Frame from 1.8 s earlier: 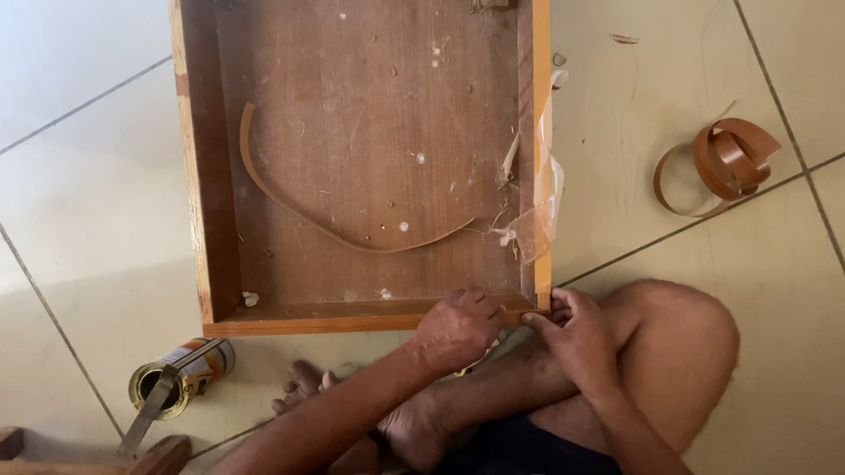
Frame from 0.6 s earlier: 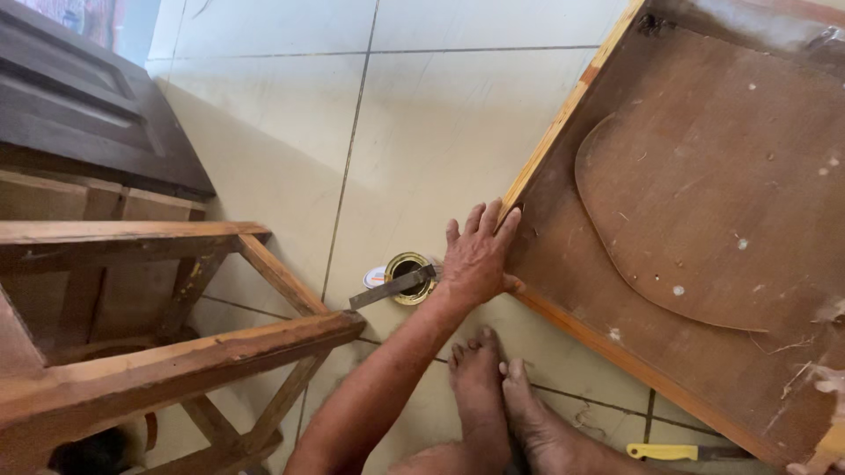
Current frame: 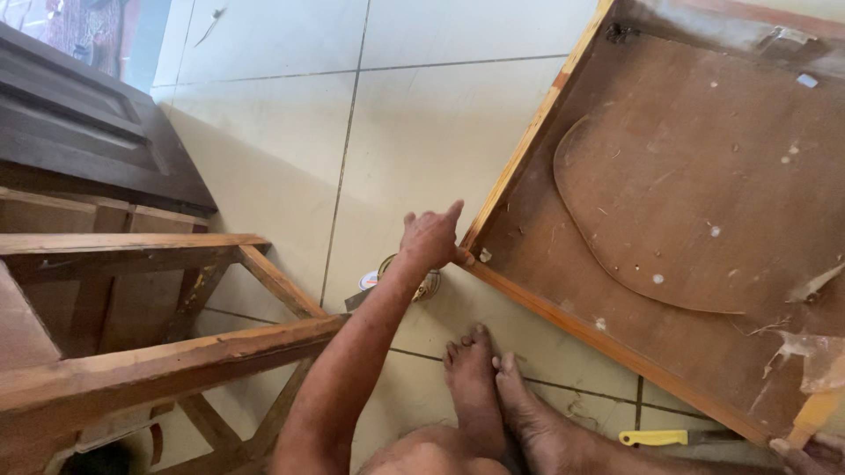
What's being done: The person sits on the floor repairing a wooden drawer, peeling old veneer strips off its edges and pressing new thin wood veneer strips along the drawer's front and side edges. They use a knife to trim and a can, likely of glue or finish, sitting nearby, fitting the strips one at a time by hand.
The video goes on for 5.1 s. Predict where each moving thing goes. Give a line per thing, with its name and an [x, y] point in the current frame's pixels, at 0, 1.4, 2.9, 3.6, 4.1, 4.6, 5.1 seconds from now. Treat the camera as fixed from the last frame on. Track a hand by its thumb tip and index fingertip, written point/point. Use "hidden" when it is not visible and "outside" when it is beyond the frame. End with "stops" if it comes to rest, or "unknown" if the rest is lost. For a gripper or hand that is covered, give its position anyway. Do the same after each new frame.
crumpled clear tape: [819, 359] [819, 359] [819, 359] [819, 359] [819, 359] [819, 359] outside
left hand: [469, 265]/[459, 204] [471, 268]/[484, 200] [687, 399]/[728, 316] [704, 407]/[707, 337] [722, 420]/[714, 346] [718, 418]/[709, 349] [713, 414]/[703, 343]
right hand: [753, 421]/[776, 419] [764, 438]/[778, 425] [770, 446]/[773, 426] [768, 446]/[770, 425] [840, 390]/outside outside outside

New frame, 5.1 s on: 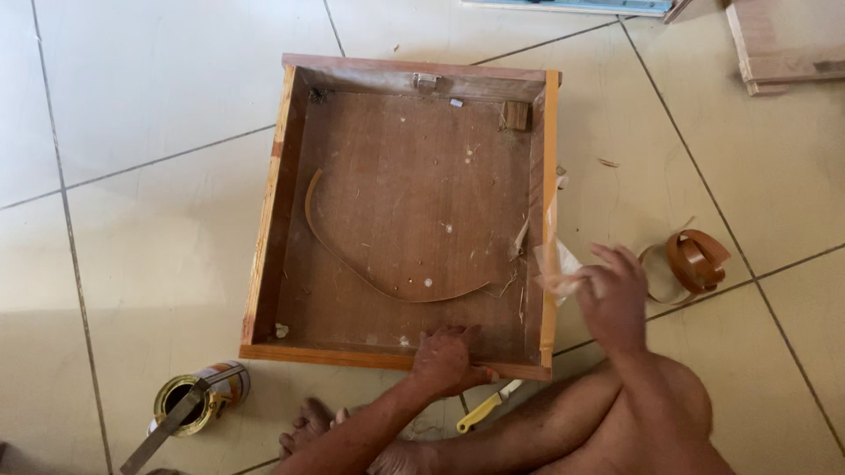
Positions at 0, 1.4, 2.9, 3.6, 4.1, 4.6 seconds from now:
crumpled clear tape: [554, 261] [548, 257] hidden [2, 310] outside outside
left hand: [495, 381]/[474, 324] [521, 403]/[537, 354] [452, 308]/[459, 259] [1, 331]/[5, 345] outside outside

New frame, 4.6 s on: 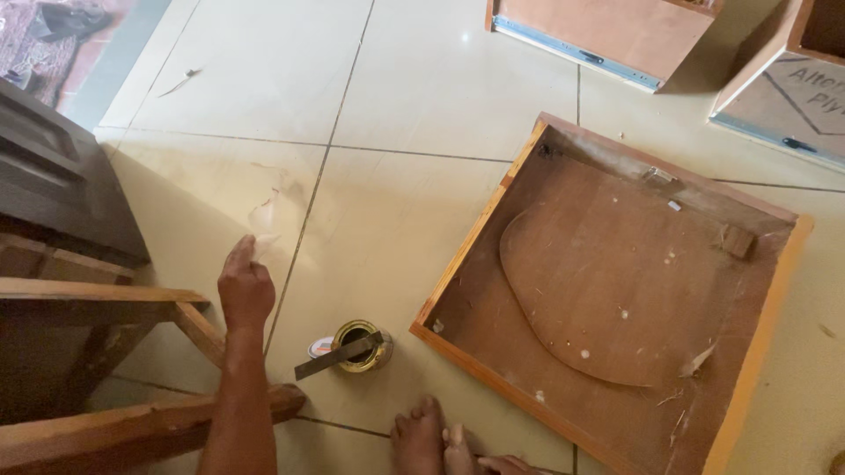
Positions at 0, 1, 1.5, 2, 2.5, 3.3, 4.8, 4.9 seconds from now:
wooden drawer: [618, 297] [617, 296] [645, 301] [704, 286] [704, 286] [634, 291] [639, 315] [639, 315]
curved wood veneer strip: [539, 336] [539, 336] [539, 336] [539, 336] [539, 336] [539, 336] [701, 370] [711, 368]
left hand: [255, 252]/[250, 235] [421, 271]/[405, 254] [499, 336]/[461, 301] [526, 269]/[504, 245] [580, 159]/[549, 135] [478, 280]/[443, 236] [428, 356]/[418, 327] [428, 360]/[420, 332]
right hand: [471, 420]/[449, 415] [449, 401]/[420, 397] [497, 403]/[467, 391] [756, 460]/[721, 438] [731, 463]/[711, 454] [804, 445]/[770, 426] [705, 359]/[707, 362] [709, 359]/[713, 364]

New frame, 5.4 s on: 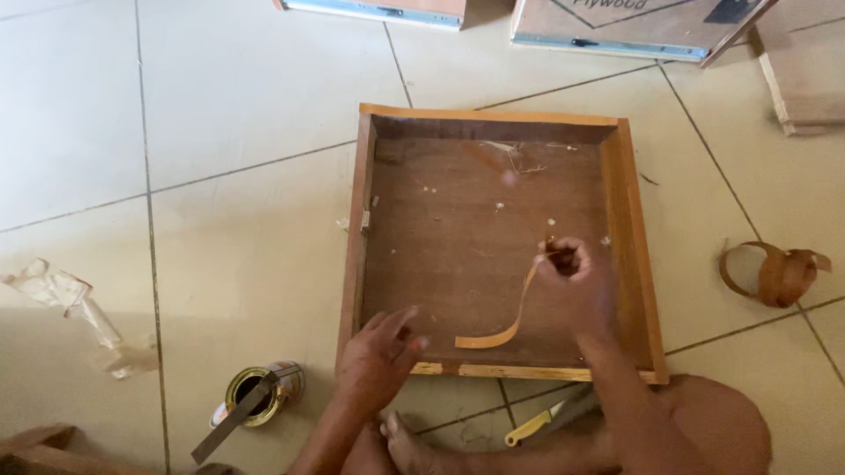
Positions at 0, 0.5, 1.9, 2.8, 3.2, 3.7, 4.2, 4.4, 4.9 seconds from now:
curved wood veneer strip: [535, 268] [461, 280] [446, 449] [494, 395] [489, 391] [467, 396] [459, 402] [460, 402] [469, 397]
left hand: [421, 342]/[409, 309] [452, 333]/[457, 308] [448, 457]/[433, 459] [394, 406]/[400, 383] [391, 401]/[399, 377] [386, 387]/[388, 367] [378, 390]/[378, 373] [381, 387]/[381, 372] [394, 386]/[395, 373]
right hand: [541, 256]/[549, 245] [473, 332]/[494, 290] [526, 356]/[514, 333] [598, 407]/[593, 391] [610, 399]/[609, 383] [619, 409]/[616, 382] stops

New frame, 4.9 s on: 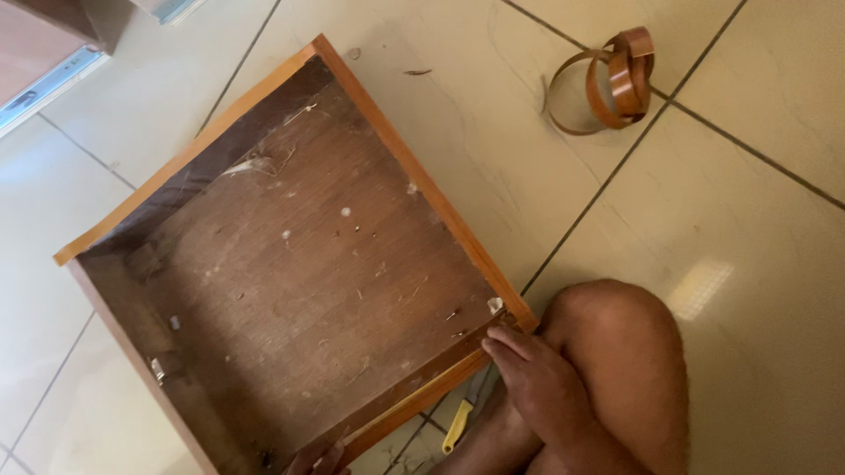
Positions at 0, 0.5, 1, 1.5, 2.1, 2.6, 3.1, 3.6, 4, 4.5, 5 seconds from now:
curved wood veneer strip: [407, 408] [396, 410] [392, 409] [389, 414] [389, 413] [385, 411] [386, 405] stops
left hand: [339, 444]/[338, 425] [352, 458]/[345, 427] [354, 457]/[345, 436] [356, 456]/[346, 434] [356, 452]/[344, 436] [354, 448]/[343, 433] [356, 441]/[343, 431] stops
right hand: [508, 363]/[490, 338] [498, 359]/[488, 334] [540, 341]/[519, 305] [531, 342]/[515, 317] [530, 337]/[519, 309] [529, 329]/[519, 303] [504, 351]/[473, 294] [447, 371]/[432, 346] [444, 375]/[420, 354] [447, 376]/[414, 360] [451, 359]/[410, 386]

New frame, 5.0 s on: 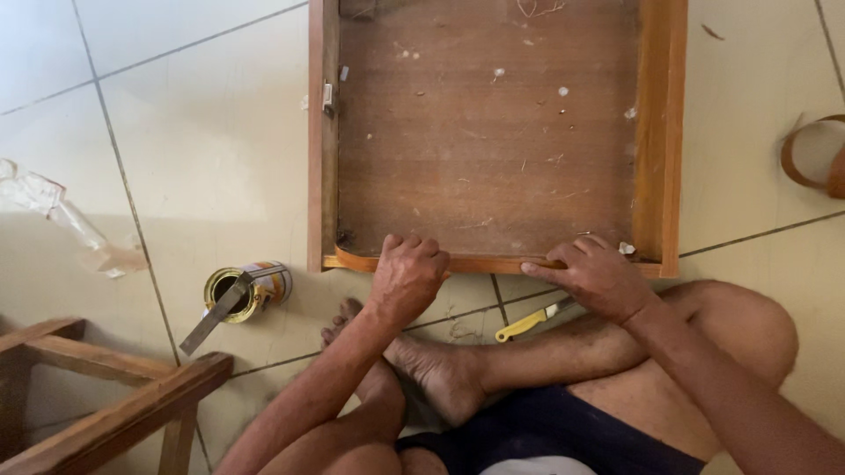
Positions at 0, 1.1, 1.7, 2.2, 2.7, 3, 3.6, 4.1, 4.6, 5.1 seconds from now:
curved wood veneer strip: [491, 265] [485, 264] [479, 264] [475, 265] [475, 268] [474, 268] [478, 269] [478, 270] [485, 268] [484, 266]
right hand: [563, 269]/[519, 266] [650, 311]/[663, 274] [640, 290]/[650, 252] [637, 286]/[637, 260] [639, 290]/[635, 263] [639, 292]/[636, 264] [644, 292]/[639, 265] [645, 291]/[641, 265] [653, 296]/[648, 236] [612, 277]/[678, 243]

